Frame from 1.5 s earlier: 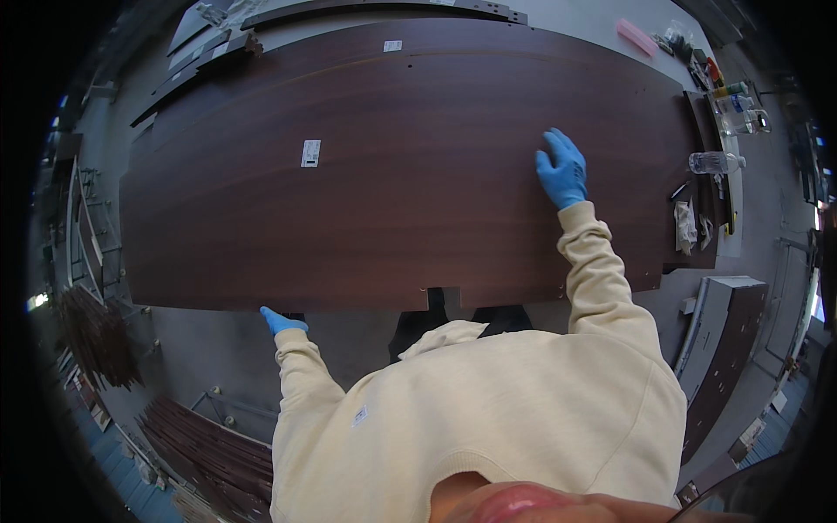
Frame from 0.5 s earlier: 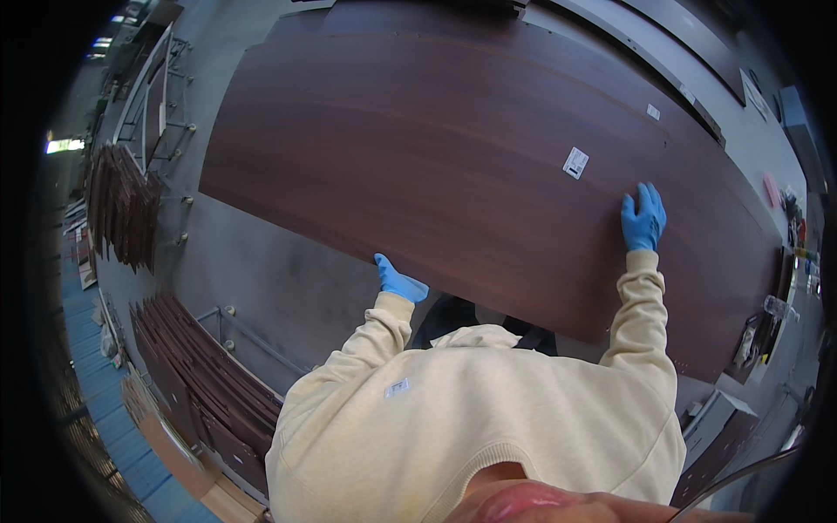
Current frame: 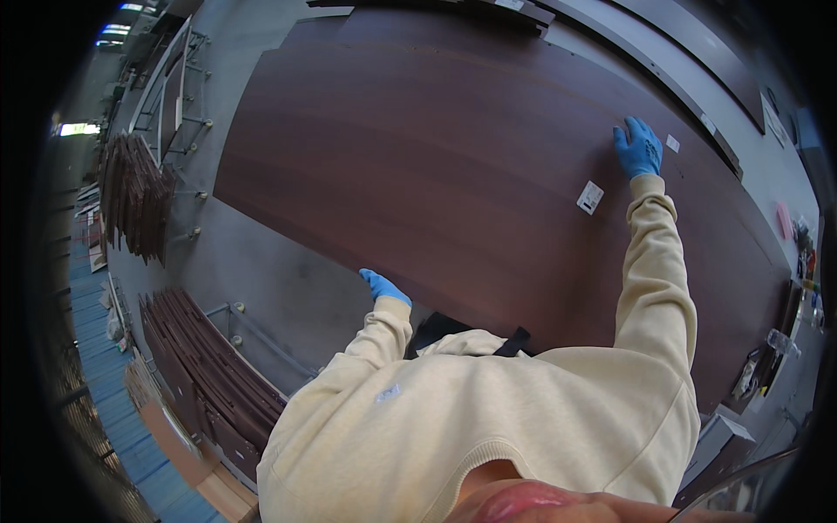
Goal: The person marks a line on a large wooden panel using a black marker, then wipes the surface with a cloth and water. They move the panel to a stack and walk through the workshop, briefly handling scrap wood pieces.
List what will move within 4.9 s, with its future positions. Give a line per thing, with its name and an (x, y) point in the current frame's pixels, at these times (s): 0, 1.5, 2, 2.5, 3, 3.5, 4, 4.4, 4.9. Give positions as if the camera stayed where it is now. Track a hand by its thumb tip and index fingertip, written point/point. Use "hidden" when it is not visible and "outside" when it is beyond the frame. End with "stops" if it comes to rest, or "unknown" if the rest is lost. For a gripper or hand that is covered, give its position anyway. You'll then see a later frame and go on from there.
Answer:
black marker: (758, 358) (758, 358) (758, 358) (758, 358) (758, 358) (772, 341) (602, 331) (400, 266) (303, 171)
black marker cap: hidden hidden (765, 353) (765, 353) (765, 353) (774, 337) (602, 292) (373, 243) (297, 142)
small white cloth: (756, 393) (756, 393) (756, 393) (756, 393) (761, 373) (772, 346) (615, 307) (465, 220) (408, 120)
left hand: (365, 272)/(380, 254) (481, 249)/(459, 226) (676, 314)/(685, 291) (675, 313)/(684, 291) (673, 312)/(685, 292) (679, 314)/(691, 294) (602, 298)/(616, 293) (377, 241)/(404, 228) (302, 149)/(321, 141)
right hand: (618, 128)/(628, 118) (722, 352)/(724, 353) (740, 378)/(745, 378) (749, 390)/(750, 390) (758, 378)/(757, 379) (763, 344)/(762, 348) (606, 324)/(604, 317) (463, 225)/(468, 226) (400, 129)/(412, 113)

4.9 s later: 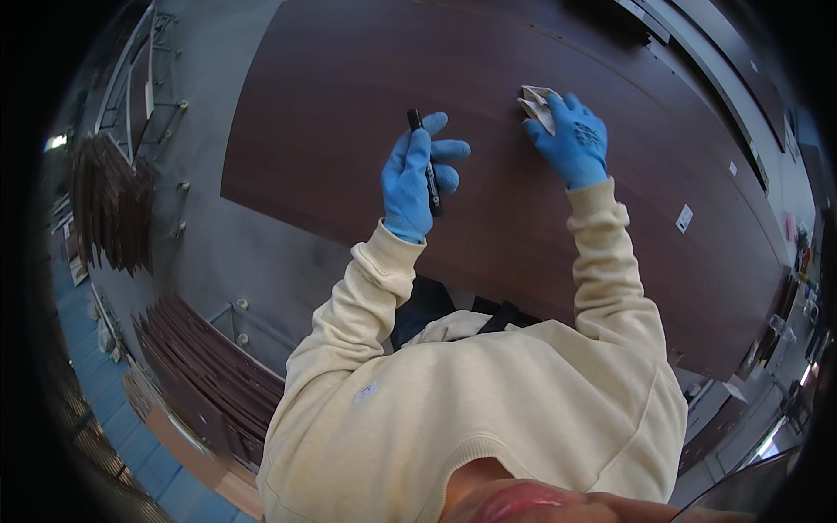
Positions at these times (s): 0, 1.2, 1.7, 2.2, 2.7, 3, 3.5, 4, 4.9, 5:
black marker: (428, 170) (400, 43) (495, 27) (494, 27) (498, 27) (497, 25) (571, 45) stops
black marker cap: (416, 122) (400, 3) (454, 29) (457, 32) (461, 30) (460, 29) stops
small white cloth: (538, 107) (565, 121) stops
left hand: (424, 135)/(443, 122) (390, 14)/(423, 15) (460, 38)/(473, 19) (465, 34)/(475, 31) (464, 30)/(472, 37) (457, 24)/(465, 35) stops
right hand: (533, 118)/(548, 101) (392, 46)/(393, 15) (500, 25)/(495, 17) (500, 21)/(490, 22) (492, 18)/(482, 23) (505, 20)/(494, 22) (571, 33)/(573, 34) (555, 33)/(559, 36) stops

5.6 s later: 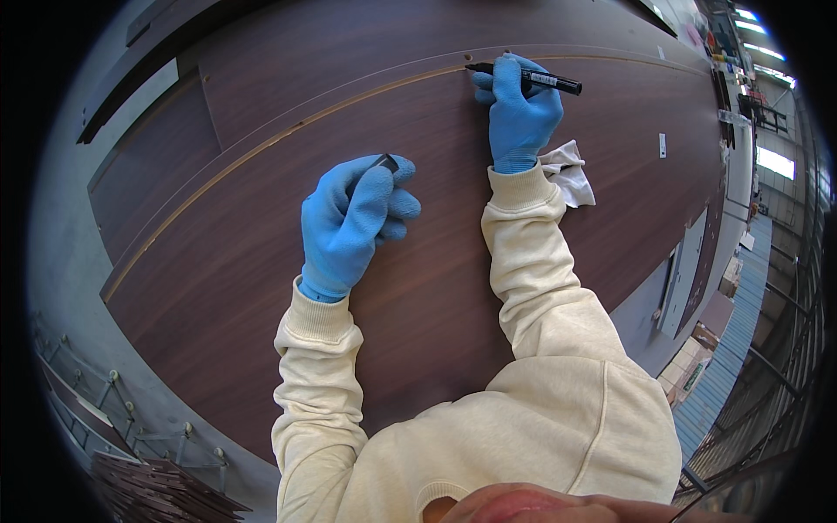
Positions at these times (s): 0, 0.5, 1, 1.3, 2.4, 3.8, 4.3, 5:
black marker: (528, 77) (526, 76) (524, 76) (522, 76) (521, 77) (394, 113) (361, 134) (354, 136)
black marker cap: (386, 163) (386, 164) (386, 164) (387, 165) (387, 164) (275, 214) (261, 231) (265, 228)
left hand: (380, 174)/(396, 167) (379, 175)/(394, 166) (381, 175)/(395, 167) (383, 176)/(396, 168) (383, 174)/(397, 167) (267, 227)/(302, 199) (258, 246)/(273, 213) (265, 245)/(277, 213)
right hand: (504, 58)/(499, 57) (502, 56)/(496, 55) (498, 58)/(493, 57) (497, 58)/(492, 58) (499, 58)/(494, 56) (358, 106)/(363, 82) (322, 133)/(326, 110) (312, 137)/(319, 116)

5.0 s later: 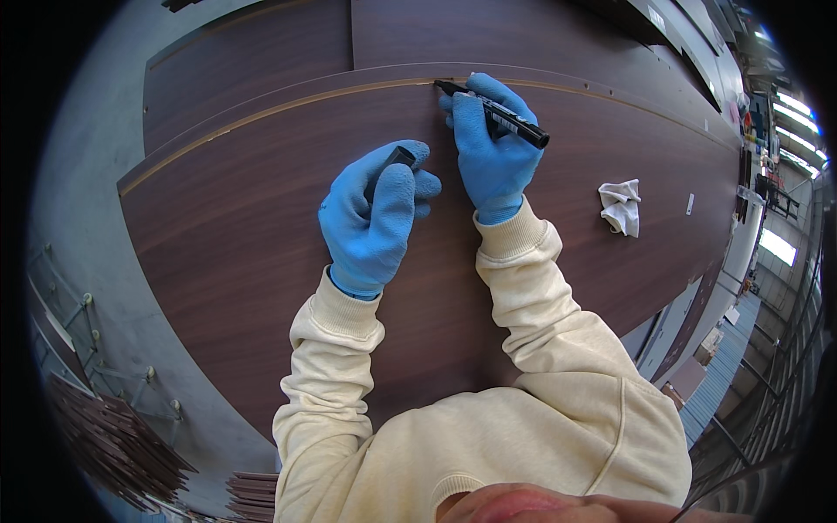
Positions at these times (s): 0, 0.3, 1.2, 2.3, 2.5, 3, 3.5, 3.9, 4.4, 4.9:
black marker: (497, 112) (498, 111) (478, 113) (486, 111) (487, 110) (478, 111) (337, 108) (285, 125) (277, 131) (284, 127)
black marker cap: (399, 160) (398, 159) (400, 159) (401, 160) (401, 159) (403, 159) (320, 298) (339, 283) (345, 240) (347, 238)
left hand: (402, 174)/(410, 151) (392, 170)/(413, 148) (400, 174)/(411, 150) (406, 174)/(412, 152) (406, 175)/(413, 153) (407, 171)/(414, 151) (329, 308)/(335, 196) (386, 301)/(331, 192) (388, 264)/(343, 167) (386, 257)/(340, 170)
right hand: (459, 97)/(468, 81) (462, 95)/(470, 80) (440, 100)/(449, 80) (444, 98)/(453, 81) (447, 97)/(456, 81) (442, 99)/(452, 80) (288, 114)/(293, 80) (246, 137)/(252, 110) (239, 143)/(243, 115) (247, 139)/(252, 112)

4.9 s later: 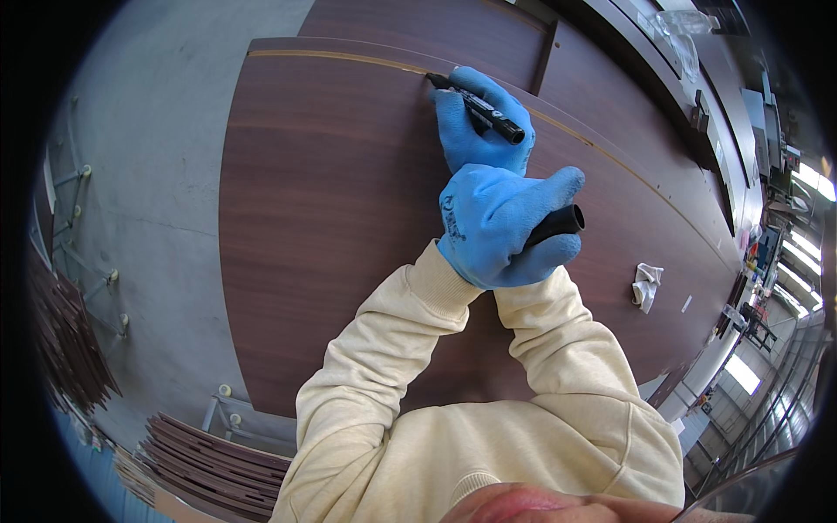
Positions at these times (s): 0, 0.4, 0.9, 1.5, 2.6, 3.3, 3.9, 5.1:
black marker: (479, 107) (483, 106) (482, 106) (478, 105) (468, 104) (458, 97) stops
black marker cap: (557, 224) (557, 224) (558, 222) (553, 219) (552, 214) (544, 204) (543, 202) (548, 206)
left hand: (586, 248)/(577, 177) (585, 248)/(577, 178) (586, 245)/(575, 177) (582, 239)/(571, 177) (581, 235)/(567, 173) (576, 228)/(561, 161) (577, 230)/(559, 161) (572, 224)/(564, 164)
right hand: (440, 94)/(454, 76) (442, 93)/(454, 77) (440, 92)/(454, 76) (440, 92)/(452, 75) (431, 93)/(443, 73) (416, 87)/(426, 65) (419, 85)/(433, 63) (423, 87)/(431, 70)

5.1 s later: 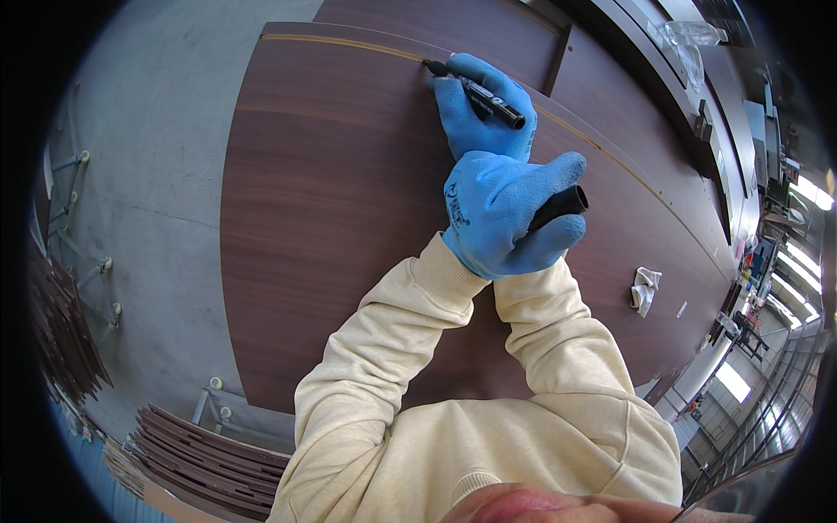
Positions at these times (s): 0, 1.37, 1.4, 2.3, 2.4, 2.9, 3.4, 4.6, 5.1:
black marker: (479, 94) (477, 95) (479, 94) (489, 96) (489, 96) (503, 100) (499, 99) (478, 96) (481, 93)
left hand: (585, 224)/(578, 165) (593, 230)/(576, 165) (593, 230)/(576, 164) (592, 233)/(579, 171) (590, 231)/(580, 172) (591, 238)/(586, 176) (594, 238)/(584, 175) (592, 227)/(578, 167) (591, 227)/(576, 167)
right hand: (439, 81)/(447, 65) (439, 82)/(449, 62) (439, 81)/(450, 62) (449, 81)/(463, 64) (450, 82)/(464, 66) (463, 80)/(475, 68) (458, 82)/(470, 69) (445, 83)/(452, 63) (440, 80)/(453, 64)

